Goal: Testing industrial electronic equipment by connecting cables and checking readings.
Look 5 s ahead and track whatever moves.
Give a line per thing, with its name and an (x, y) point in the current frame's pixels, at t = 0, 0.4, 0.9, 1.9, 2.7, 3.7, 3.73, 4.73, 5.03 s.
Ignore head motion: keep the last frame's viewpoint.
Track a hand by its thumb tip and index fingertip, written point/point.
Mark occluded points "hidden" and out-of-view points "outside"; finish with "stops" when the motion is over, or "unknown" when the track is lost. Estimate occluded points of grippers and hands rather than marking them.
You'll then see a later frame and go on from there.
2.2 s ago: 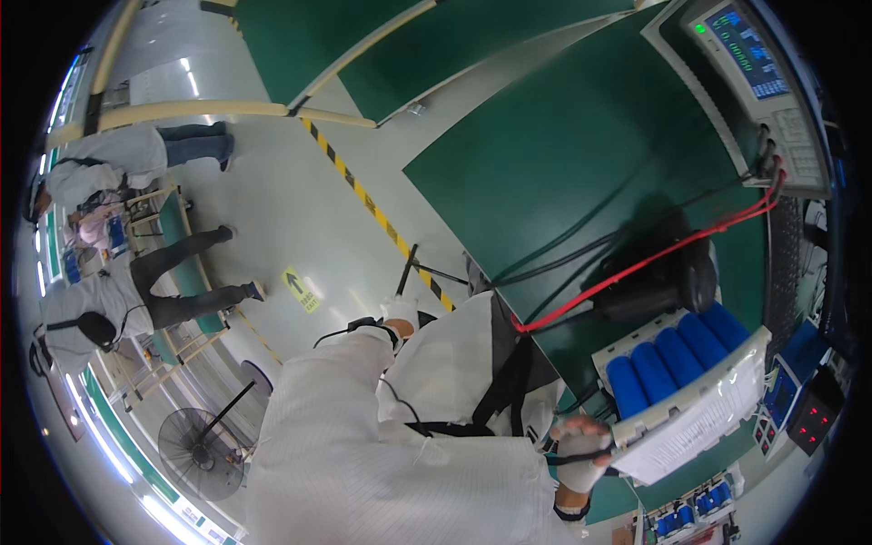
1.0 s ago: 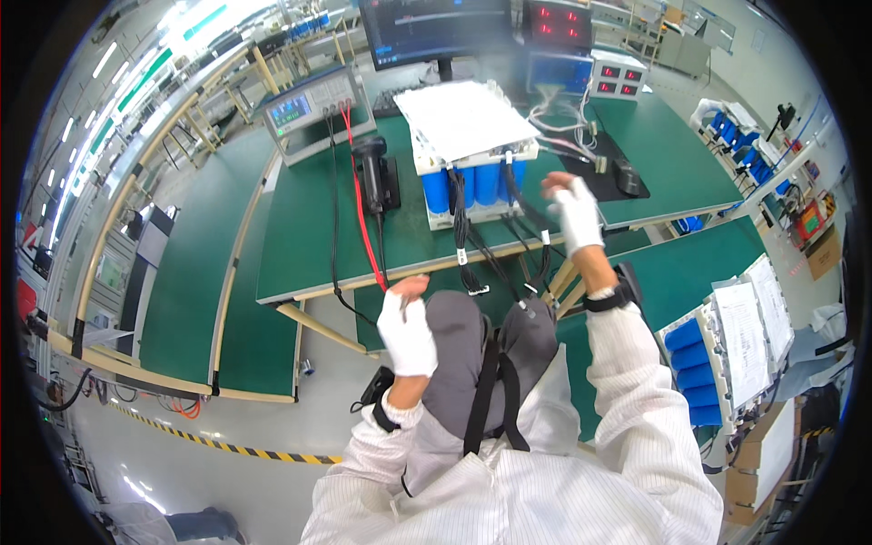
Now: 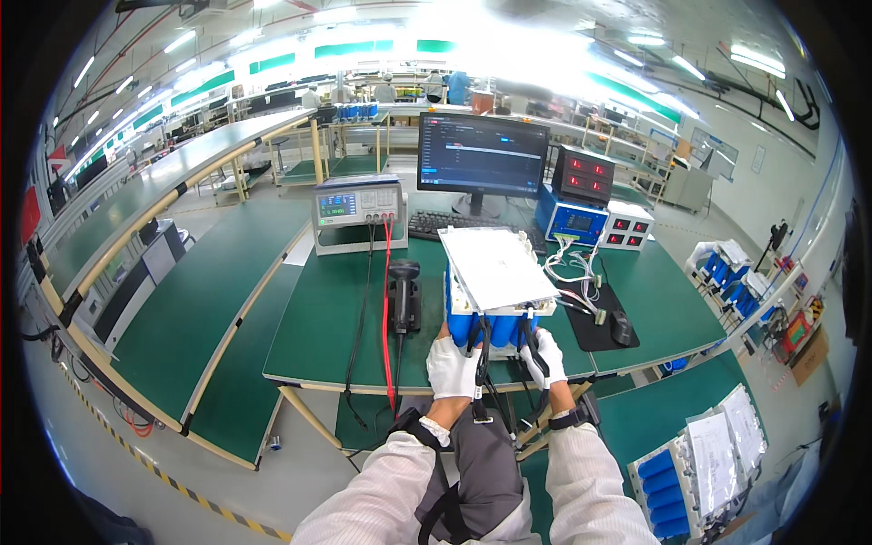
red test lead with clip: (386, 327) (386, 327) (386, 327) (386, 327) (375, 342) (393, 310) (379, 301) (390, 240) (421, 225)
left hand: (477, 345)/(447, 325) (482, 348)/(449, 325) (472, 348)/(445, 324) (440, 449)/(442, 446) (382, 425)/(379, 422) (428, 296)/(441, 294) (430, 290)/(437, 285) (457, 246)/(458, 257) (488, 256)/(485, 270)
right hand: (525, 347)/(533, 330) (523, 348)/(531, 330) (528, 368)/(533, 349) (526, 439)/(529, 434) (435, 450)/(431, 434) (440, 437)/(429, 438) stops

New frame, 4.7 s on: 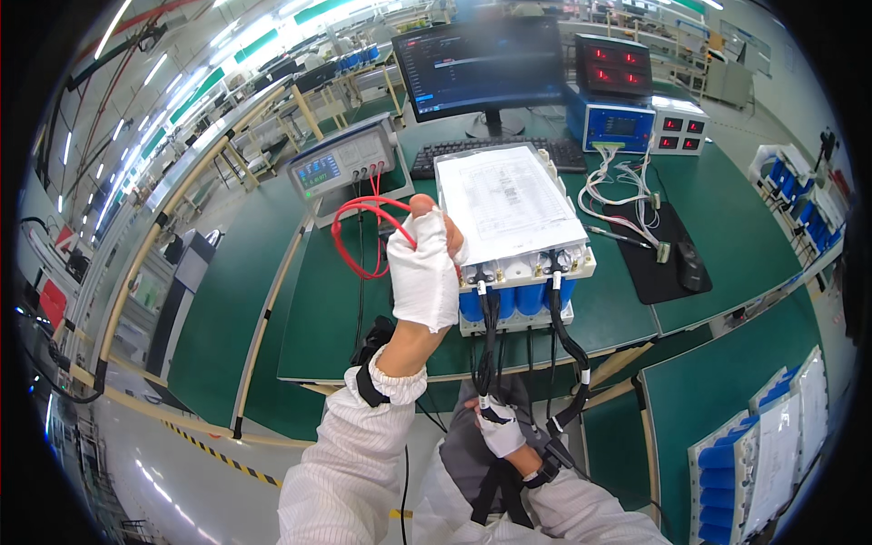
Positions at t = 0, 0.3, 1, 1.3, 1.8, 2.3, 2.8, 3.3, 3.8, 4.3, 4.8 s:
red test lead with clip: (357, 207) (392, 176) stops
black test lead with clip: (361, 300) (361, 300) (358, 314) (365, 325) (392, 326) (390, 350) (379, 363) (376, 362) (374, 366) (369, 367) (365, 364)
thin black battery wire with ring terminal: hidden hidden (476, 358) (486, 365) (490, 368) (497, 365) (495, 372) (490, 374) (498, 377) (510, 391) (508, 387)
left hand: (428, 201)/(435, 214) (473, 208)/(483, 222) (390, 395)/(387, 392) (405, 410)/(410, 412) (463, 440)/(458, 427) (442, 434)/(452, 425) (440, 439)/(458, 430) (441, 438)/(455, 429) (436, 438)/(456, 429) (434, 440)/(447, 432) (429, 438)/(442, 433)
right hand: (479, 408)/(472, 411) (480, 411)/(475, 409) (486, 406)/(476, 406) (489, 417)/(484, 412) (489, 429)/(482, 427) (501, 417)/(493, 427) (495, 429)/(491, 428) (493, 425)/(485, 432) (498, 438)/(494, 452) (486, 440)/(487, 442) (490, 438)/(486, 443)

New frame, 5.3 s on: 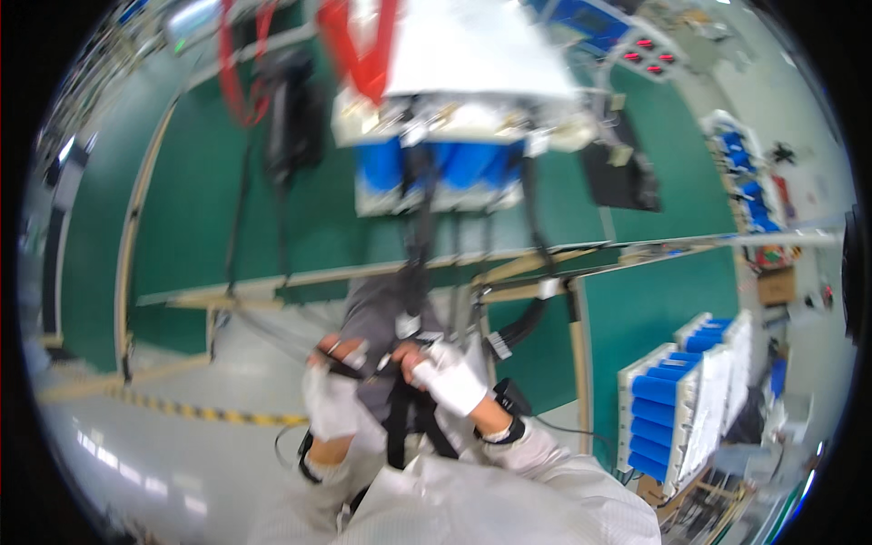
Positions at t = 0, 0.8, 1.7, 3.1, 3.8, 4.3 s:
black test lead with clip: (234, 259) (237, 221) (229, 224) (222, 232) (212, 235) (214, 256)
thin black battery wire with ring terminal: (424, 271) (419, 256) (413, 247) (423, 295) (402, 265) (420, 265)
black computer mouse: (643, 184) (657, 186) (649, 175) (663, 185) stops
left hand: (311, 359)/(335, 340) (366, 337)/(378, 328) (368, 342)/(379, 333) (319, 332)/(353, 315) (314, 339)/(336, 346) (316, 343)/(303, 329)
right hand: (410, 355)/(405, 363) (671, 181)/(687, 176) (643, 183)/(654, 163) (522, 316)/(527, 311) (400, 343)/(397, 357) (414, 349)/(412, 361)

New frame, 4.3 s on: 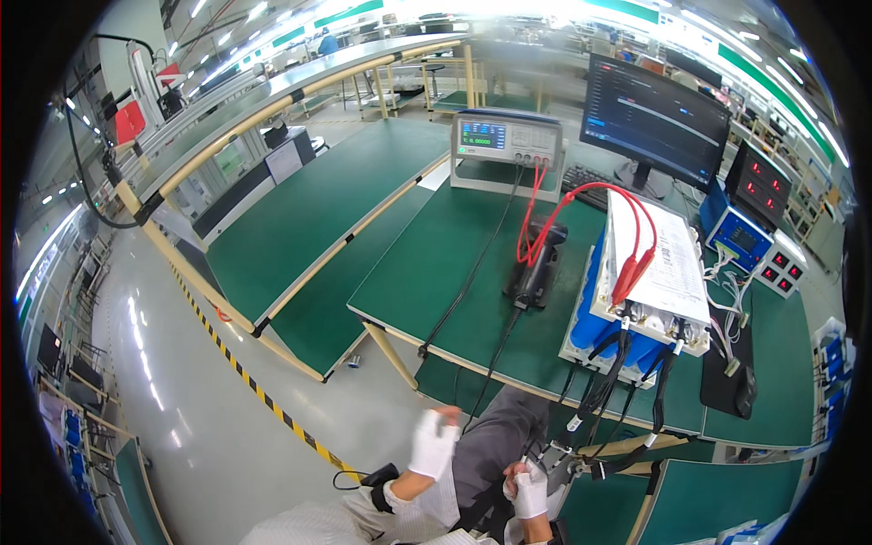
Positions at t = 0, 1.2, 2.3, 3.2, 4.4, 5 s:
thin black battery wire with ring terminal: (556, 409) (538, 406) (521, 397) (529, 395) (526, 389) (545, 404)
thin black battery wire with ring terminal: hidden (584, 399) (557, 440) (554, 441) (557, 419) (561, 406)
left hand: (452, 424)/(449, 410) (515, 455)/(512, 457) (507, 450)/(501, 456) (524, 454)/(519, 458) (502, 427)/(503, 427) (536, 338)/(549, 309)
right hand: (518, 466)/(509, 475) (507, 485)/(520, 450) (518, 475)/(518, 470) (524, 474)/(522, 470) (550, 436)/(538, 443) (550, 432)/(531, 439)

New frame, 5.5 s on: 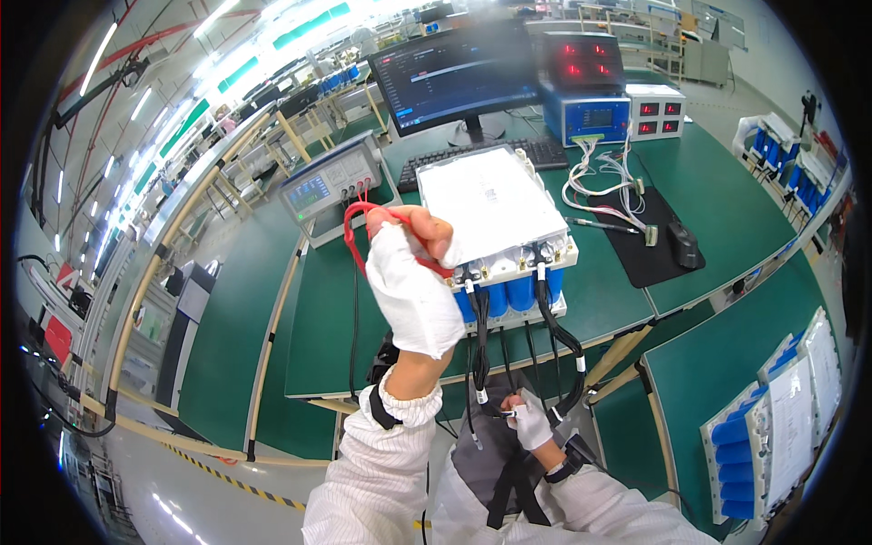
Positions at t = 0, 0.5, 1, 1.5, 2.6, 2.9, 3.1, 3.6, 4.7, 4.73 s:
red test lead with clip: (360, 208) (392, 194) (428, 188) (416, 196) stops
left hand: (371, 212)/(424, 230) (429, 199)/(460, 219) (465, 224)/(471, 215) (483, 421)/(477, 414) (527, 407)/(528, 397) (522, 412)/(522, 400) (521, 417)/(522, 403) (524, 413)/(521, 407) (382, 425)/(368, 416) (381, 420)/(365, 410)
right hand: (513, 396)/(507, 408) (512, 398)/(507, 406) (518, 398)/(510, 408) (520, 404)/(508, 415) (514, 409)/(508, 406) (512, 409)/(503, 408) (514, 414)/(506, 411) (519, 407)/(512, 412) (525, 410)/(517, 419) (524, 411)/(516, 420)

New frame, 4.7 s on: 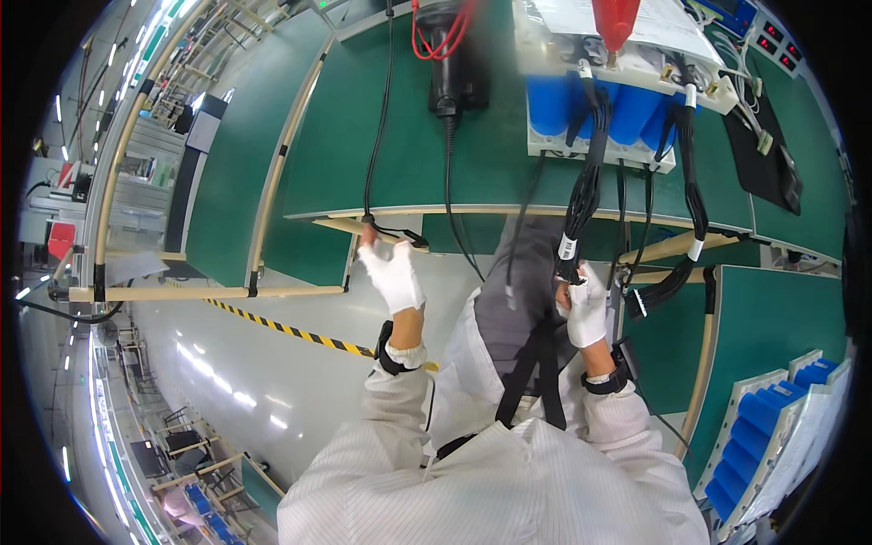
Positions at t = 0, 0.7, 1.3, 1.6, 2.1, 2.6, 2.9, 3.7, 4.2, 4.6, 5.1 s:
black test lead with clip: (375, 143) (387, 161) (404, 185) (400, 190) (401, 195) (389, 176) (409, 154) (408, 141) (414, 150) (409, 153) (379, 158)
thin black battery wire with ring terminal: hidden hidden (562, 292) (559, 294) (557, 287) (533, 280) (556, 281) (555, 272) (560, 274) (558, 275) (561, 285)
black computer mouse: (790, 185) (790, 185) (790, 185) (790, 185) (790, 185) (790, 185) (788, 170) (781, 163) (790, 178) (792, 171) (792, 171)
left hand: (398, 243)/(381, 230) (455, 292)/(450, 267) (478, 287)/(485, 276) (474, 289)/(479, 277) (478, 287)/(491, 273) (465, 293)/(473, 273) (494, 296)/(492, 271) (502, 291)/(502, 273) (487, 281)/(507, 273) (475, 281)/(503, 270) (431, 275)/(453, 267)
right hand: (577, 271)/(562, 278) (564, 270)/(553, 281) (546, 303)/(547, 308) (546, 301)/(543, 307) (556, 296)/(548, 299) (771, 220)/(776, 210) (787, 166)/(808, 164) (773, 173)/(785, 156) (786, 201)/(804, 188) (665, 284)/(667, 276) (559, 303)/(554, 319)

